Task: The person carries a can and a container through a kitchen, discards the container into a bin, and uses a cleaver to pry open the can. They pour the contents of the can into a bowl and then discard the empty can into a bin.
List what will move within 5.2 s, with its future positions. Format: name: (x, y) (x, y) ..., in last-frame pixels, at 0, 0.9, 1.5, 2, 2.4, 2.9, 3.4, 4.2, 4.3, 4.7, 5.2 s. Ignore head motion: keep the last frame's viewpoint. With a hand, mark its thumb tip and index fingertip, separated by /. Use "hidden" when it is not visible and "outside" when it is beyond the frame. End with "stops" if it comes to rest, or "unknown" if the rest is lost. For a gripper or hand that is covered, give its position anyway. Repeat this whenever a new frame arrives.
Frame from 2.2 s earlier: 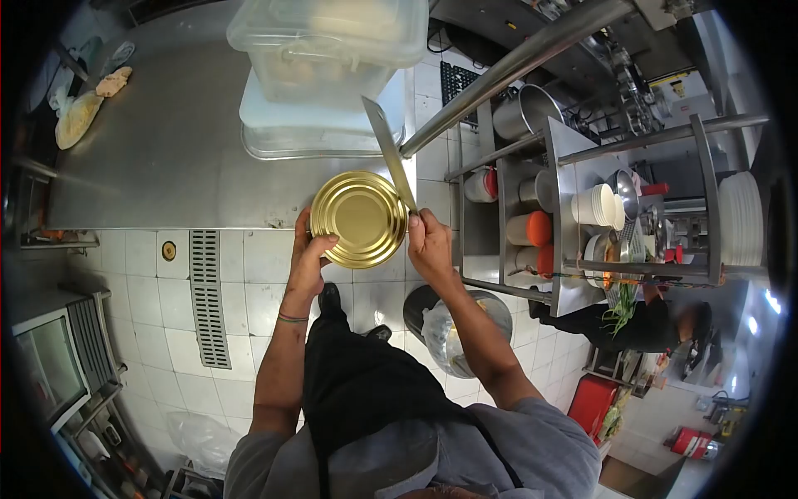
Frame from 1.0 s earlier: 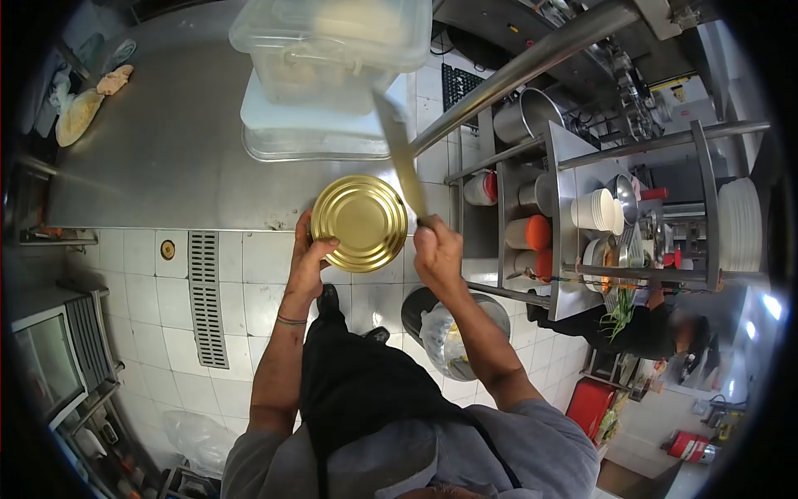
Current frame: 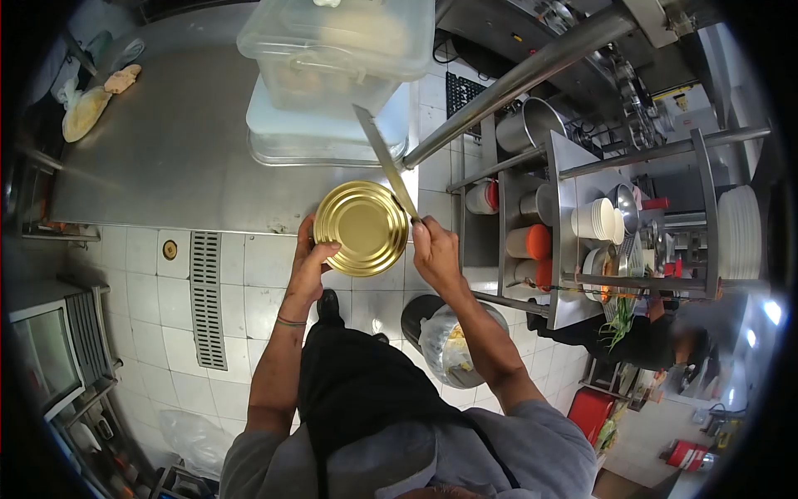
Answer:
steel cleaver: (387, 165) (400, 161) (424, 196) (392, 138) (403, 153) (417, 164) (429, 158) (439, 159) (408, 167) (402, 169) (421, 175)
left hand: (334, 245)/(318, 212) (334, 243)/(318, 213) (358, 259)/(328, 249) (347, 238)/(322, 230) (349, 246)/(318, 230) (356, 251)/(327, 230) (355, 250)/(325, 230) (355, 252)/(324, 235) (356, 249)/(325, 232) (357, 249)/(325, 232) (352, 243)/(342, 231)
right hand: (418, 224)/(420, 234) (421, 213)/(413, 240) (392, 256)/(405, 252) (402, 202)/(416, 179) (401, 226)/(413, 222) (426, 227)/(428, 239) (431, 228)/(431, 241) (435, 235)/(432, 243) (427, 228)/(426, 238) (418, 225)/(424, 236) (440, 237)/(433, 250)

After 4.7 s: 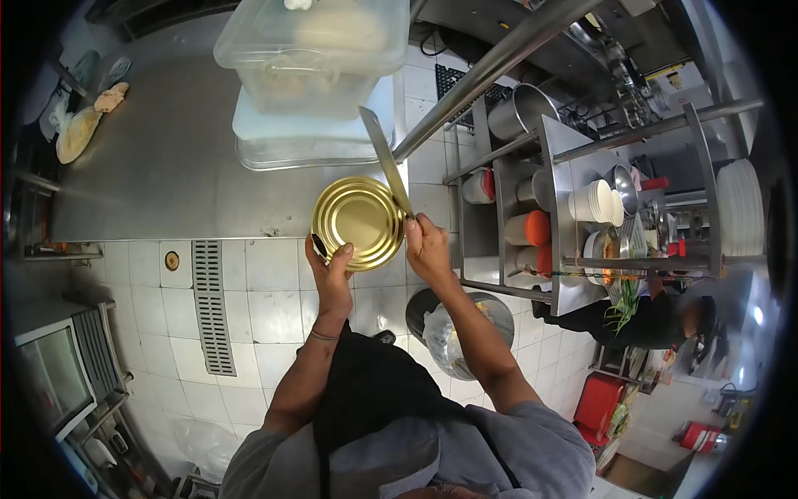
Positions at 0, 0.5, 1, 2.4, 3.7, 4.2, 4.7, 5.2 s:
large gold-lidded can with green and pink label: (358, 225) (355, 220) (361, 219) (368, 220) (352, 212) (389, 239) (488, 194) (510, 131)
steel cleaver: (388, 163) (406, 168) (454, 358) hidden hidden hidden hidden hidden
left hand: (348, 247)/(317, 232) (343, 241)/(334, 230) (348, 234)/(342, 217) (371, 234)/(351, 211) (337, 232)/(334, 218) (379, 262)/(355, 235) (484, 210)/(456, 178) (509, 137)/(481, 123)
right hand: (407, 219)/(415, 229) (429, 229)/(425, 242) (456, 361)/(451, 366) (564, 280)/(562, 275) (441, 271)/(426, 263) (422, 237)/(410, 212) (516, 206)/(499, 180) (536, 136)/(516, 125)

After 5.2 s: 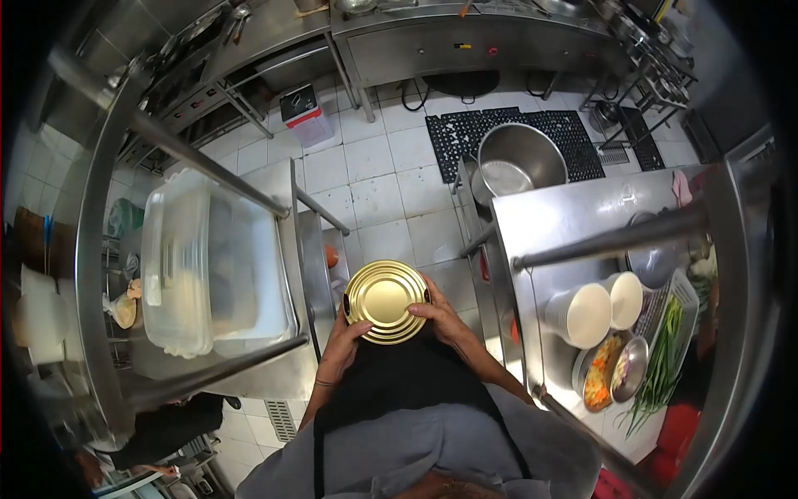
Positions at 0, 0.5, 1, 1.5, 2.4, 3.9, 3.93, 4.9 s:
large gold-lidded can with green and pink label: (387, 302) (384, 168) (431, 88) (438, 39) (517, 16) (648, 41) (650, 41) (652, 31)
left hand: (369, 325)/(361, 293) (365, 172)/(363, 156) (413, 80)/(407, 82) (424, 36)/(422, 39) (508, 3)/(511, 14) (643, 32)/(643, 38) (645, 33)/(645, 38) (646, 30)/(655, 39)
right hand: (411, 308)/(412, 273) (403, 175)/(412, 157) (444, 97)/(446, 96) (451, 37)/(456, 44) (520, 16)/(526, 30) (653, 43)/(653, 50) (655, 43)/(656, 50) (651, 28)/(658, 26)

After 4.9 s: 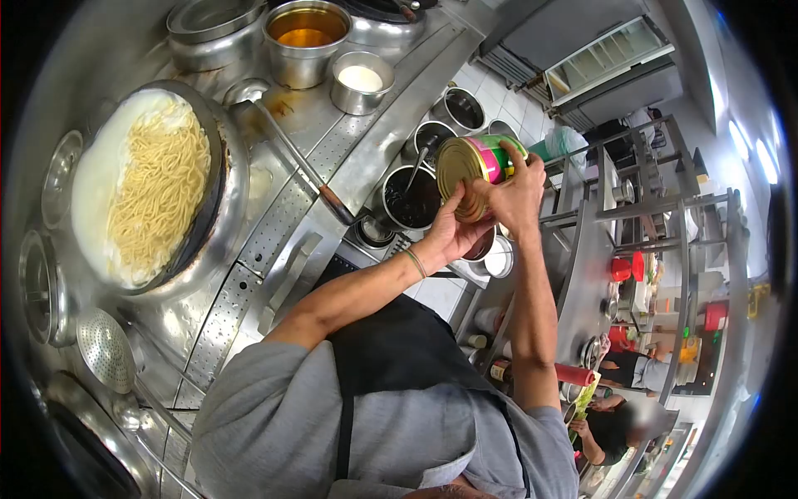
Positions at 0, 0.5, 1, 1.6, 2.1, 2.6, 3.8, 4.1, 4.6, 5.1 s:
large gold-lidded can with green and pink label: (479, 173) (496, 147) (499, 138) (481, 131) (476, 130) (475, 130) (472, 132) (471, 134) (475, 136) (470, 133)
left hand: (458, 181)/(484, 187) (471, 175)/(501, 180) (484, 173)/(506, 178) (471, 173)/(497, 177) (474, 176)/(495, 180) (475, 177)/(494, 179) (474, 179)/(496, 183) stops
right hand: (482, 185)/(507, 144) (495, 174)/(518, 120) (490, 167)/(513, 112) (470, 163)/(488, 106) (473, 167)/(483, 106) (473, 169)/(480, 106) (471, 173)/(476, 111) stops

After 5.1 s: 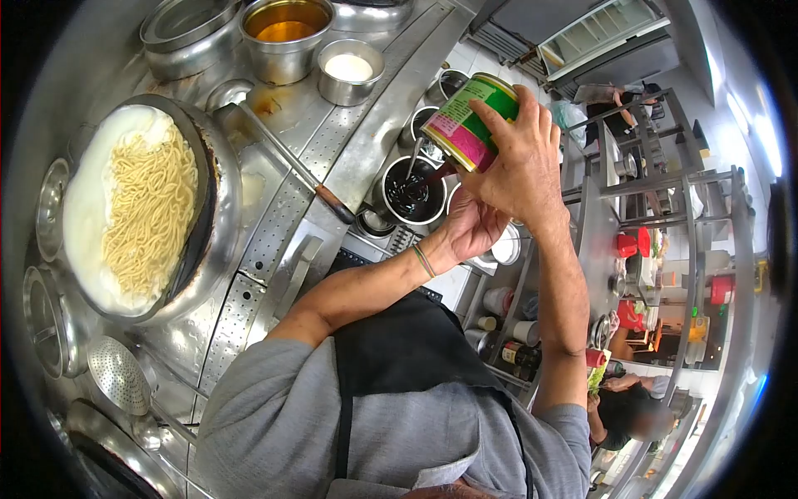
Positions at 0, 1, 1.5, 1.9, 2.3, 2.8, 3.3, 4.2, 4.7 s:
large gold-lidded can with green and pink label: (471, 124) (493, 136) (498, 138) (480, 124) (499, 135) (496, 138) (497, 135) (482, 173) (475, 199)
left hand: (483, 171)/(506, 176) (357, 399)/(380, 382) outside outside outside outside outside (228, 391)/(194, 357) (236, 317)/(239, 299)
right hand: (475, 167)/(478, 102) (486, 153)/(499, 105) (494, 155)/(502, 114) (465, 146)/(475, 94) (492, 147)/(501, 107) (483, 160)/(494, 107) (485, 158)/(495, 106) (508, 163)/(504, 148) (521, 214)/(487, 194)

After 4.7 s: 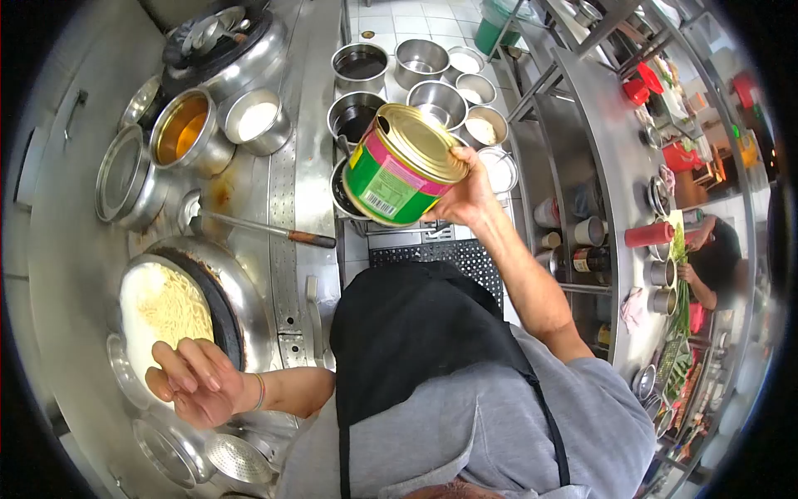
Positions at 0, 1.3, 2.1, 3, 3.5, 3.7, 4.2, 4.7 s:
large gold-lidded can with green and pink label: (403, 165) (594, 371) (573, 376) (553, 372) (535, 366) (531, 357) (556, 351) (577, 354)
left hand: (179, 403)/(170, 395) (587, 371)/(577, 359) (574, 372)/(574, 366) (557, 372)/(547, 367) (541, 366)/(531, 361) (538, 357)/(529, 352) (561, 351)/(555, 345) (582, 350)/(578, 348)
right hand: (457, 148)/(416, 149) (594, 395)/(591, 380) (568, 392)/(562, 389) (466, 372)/(460, 369) (443, 359)/(439, 360) (445, 359)/(440, 360) (451, 362)/(443, 362) (508, 366)/(509, 365)

